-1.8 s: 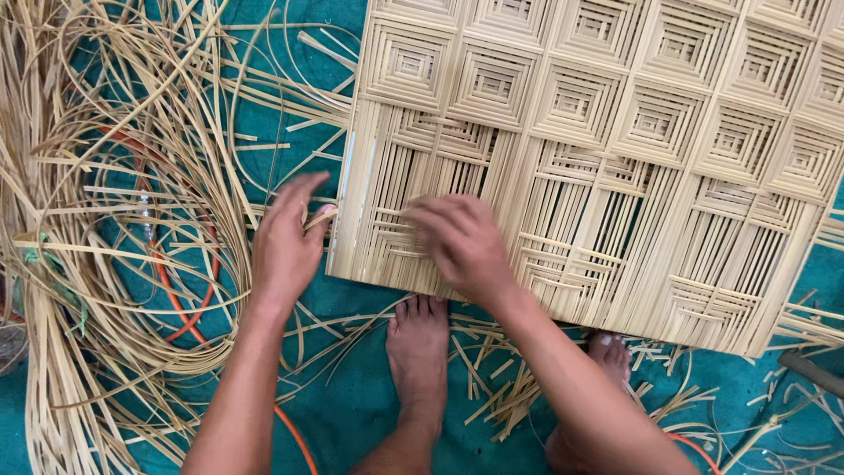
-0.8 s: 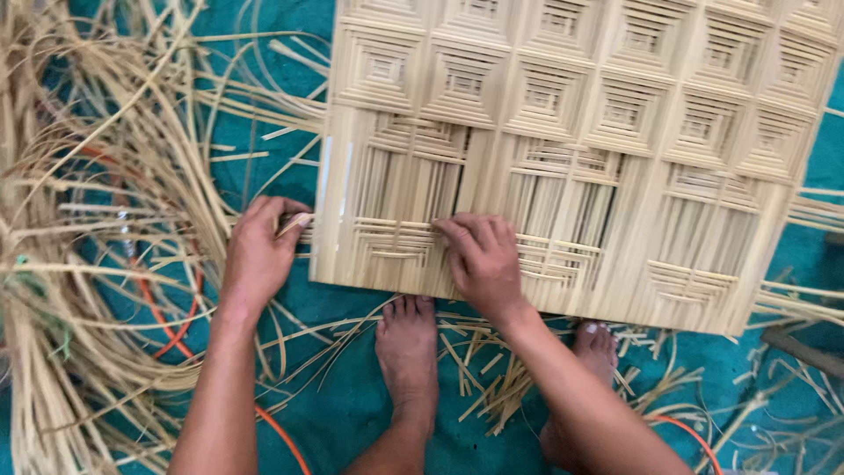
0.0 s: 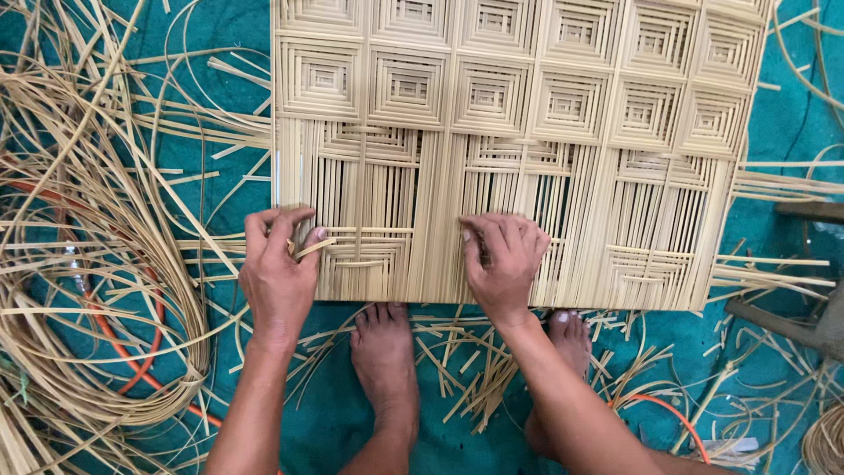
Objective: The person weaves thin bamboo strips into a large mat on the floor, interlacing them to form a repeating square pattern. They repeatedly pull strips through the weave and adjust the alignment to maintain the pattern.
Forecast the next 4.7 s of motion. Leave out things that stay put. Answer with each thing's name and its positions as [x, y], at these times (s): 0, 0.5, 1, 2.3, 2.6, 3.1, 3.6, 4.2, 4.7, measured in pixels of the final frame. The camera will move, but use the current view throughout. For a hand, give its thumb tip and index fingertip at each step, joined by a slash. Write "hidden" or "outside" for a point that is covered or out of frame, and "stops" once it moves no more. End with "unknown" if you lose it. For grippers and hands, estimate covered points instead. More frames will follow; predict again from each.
thin bamboo strip: [314, 247] [306, 224] [325, 229] [300, 206] [298, 204] [294, 219] [334, 209] [414, 245] [418, 208]
left hand: [324, 230]/[312, 215] [305, 212]/[295, 201] [326, 215]/[341, 216] [311, 207]/[295, 208] [307, 203]/[294, 205] [300, 210]/[296, 208] [362, 253]/[362, 257] [301, 203]/[264, 189] [307, 210]/[271, 197]
right hand: [468, 226]/[462, 220] [389, 198]/[372, 179] [345, 240]/[342, 228] [337, 185]/[319, 172] [337, 183]/[329, 180] [346, 195]/[320, 183] [324, 204]/[328, 195] [501, 192]/[485, 177] [598, 46]/[602, 2]

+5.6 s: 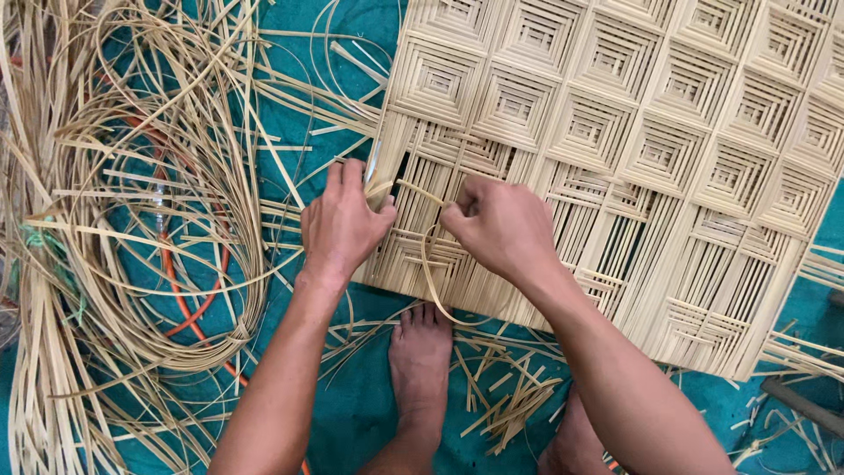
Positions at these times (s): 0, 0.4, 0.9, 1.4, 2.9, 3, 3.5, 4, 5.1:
thin bamboo strip: [433, 205] [426, 205] [426, 211] [408, 192] [425, 180] [433, 179] [452, 208] [424, 176] [313, 149]
left hand: [387, 205]/[363, 174] [386, 206]/[364, 173] [376, 205]/[366, 173] [343, 172]/[343, 170] [428, 168]/[431, 179] [431, 169]/[432, 177] [449, 204]/[450, 200] [396, 192]/[374, 163] [257, 129]/[247, 121]
right hand: [448, 211]/[463, 221] [438, 216]/[455, 226] [438, 217]/[438, 219] [426, 206]/[431, 214] [446, 182]/[448, 170] [449, 175]/[448, 171] outside/[550, 9] [458, 197]/[469, 205] [433, 185]/[446, 171]

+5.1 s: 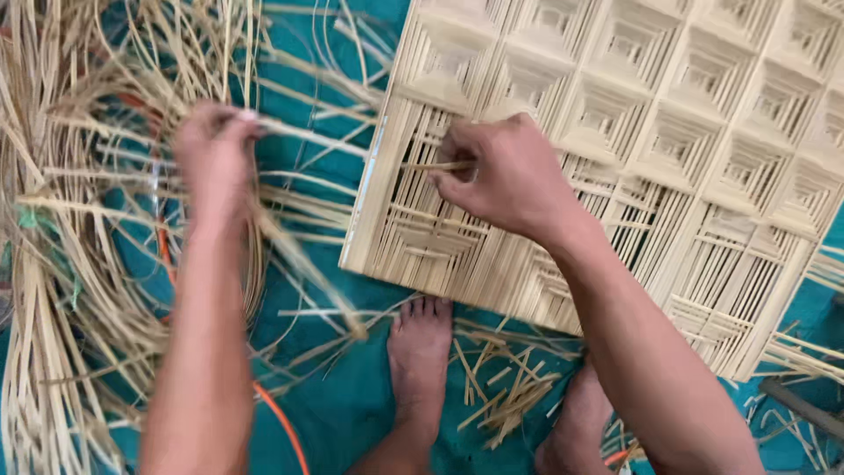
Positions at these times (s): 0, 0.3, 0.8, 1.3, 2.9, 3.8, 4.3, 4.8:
thin bamboo strip: [316, 139] [310, 148] [248, 127] [439, 179] hidden hidden hidden hidden
long folded bamboo strip: hidden hidden hidden hidden [346, 177] [445, 233] [406, 270] [410, 302]
left hand: [259, 117]/[249, 109] [237, 126]/[252, 112] [131, 68]/[149, 81] [412, 182]/[411, 157] [418, 317]/[422, 296] [400, 257]/[373, 286] [187, 267]/[215, 275] [401, 310]/[400, 309]
right hand: [439, 179]/[453, 164] [407, 173]/[423, 159] [410, 189]/[419, 181] [505, 192]/[511, 183] [636, 203]/[631, 214] [411, 365]/[453, 244] [617, 276]/[587, 273] [399, 325]/[375, 297]

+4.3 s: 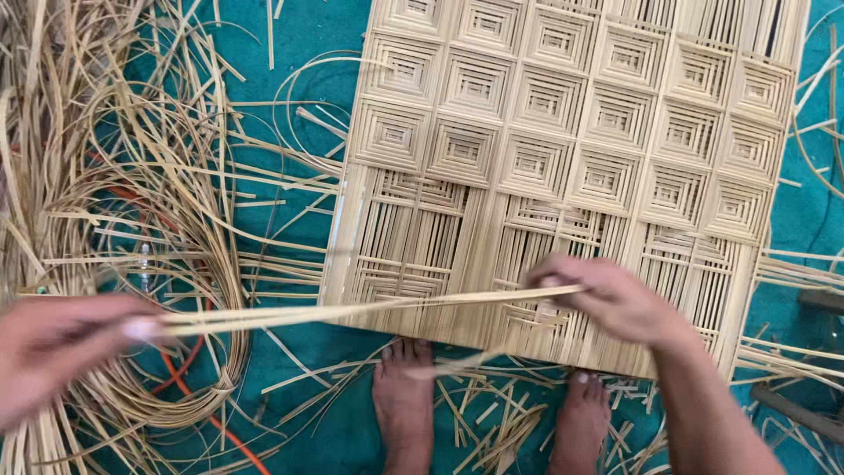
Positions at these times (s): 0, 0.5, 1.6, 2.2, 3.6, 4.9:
long folded bamboo strip: [356, 309] [385, 340] [380, 283] [406, 316] [331, 258] [296, 222]
left hand: [156, 329]/[185, 333] [383, 349]/[382, 348] [372, 312]/[395, 326] [397, 322]/[405, 316] [329, 268]/[341, 256] [300, 227]/[306, 229]
right hand: [548, 292]/[524, 292] [363, 361]/[341, 337] [417, 268]/[419, 234] [420, 304]/[408, 287] [365, 228]/[369, 226] [348, 222]/[359, 225]

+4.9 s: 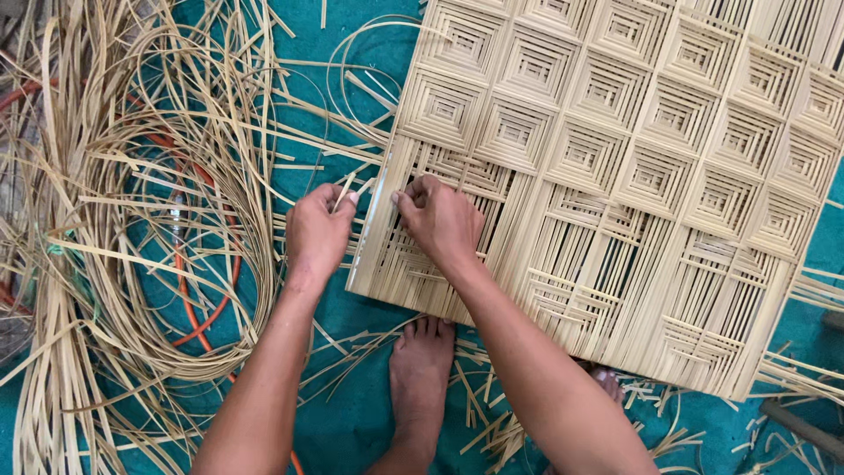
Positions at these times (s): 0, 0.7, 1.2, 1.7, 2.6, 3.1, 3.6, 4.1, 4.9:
long folded bamboo strip: [346, 193] [363, 185] [351, 192] [359, 177] [363, 212] [365, 215] [381, 205] [410, 216] [469, 243]
left hand: [350, 198]/[354, 201] [370, 199]/[366, 201] [342, 177]/[355, 179] [352, 185]/[351, 189] [372, 223]/[369, 200] [348, 225]/[350, 220] [471, 359]/[474, 339] [436, 213]/[435, 215] [459, 234]/[477, 226]
right hand: [401, 199]/[409, 203] [412, 202]/[406, 196] [405, 211]/[410, 211] [418, 215]/[405, 195] [406, 209]/[406, 208] [420, 224]/[419, 221] [450, 226]/[452, 222] [466, 220]/[463, 215] [481, 247]/[474, 243]

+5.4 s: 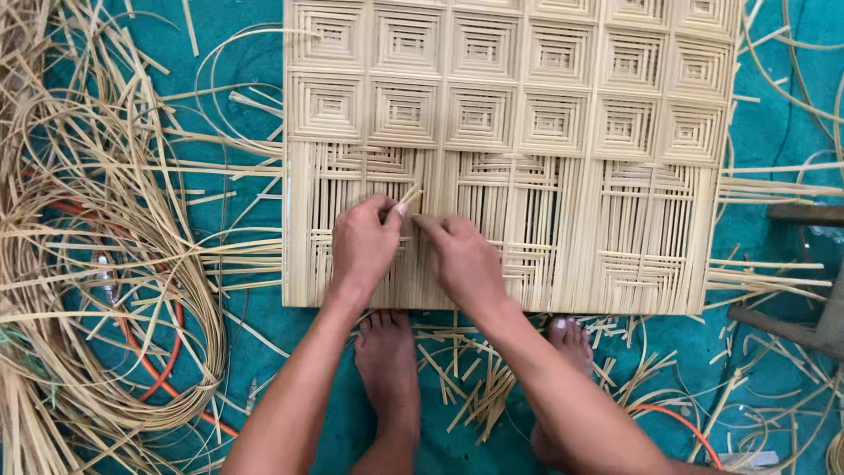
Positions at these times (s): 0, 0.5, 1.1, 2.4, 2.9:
long folded bamboo strip: [402, 203] [410, 205] [421, 206] [504, 215] [554, 234]
left hand: [398, 211]/[400, 213] [409, 212]/[404, 221] [416, 221]/[421, 218] [499, 227]/[501, 227] [523, 223]/[524, 217]
right hand: [429, 237]/[419, 228] [436, 234]/[419, 221] [455, 214]/[456, 204] [515, 214]/[518, 208] [605, 243]/[607, 235]

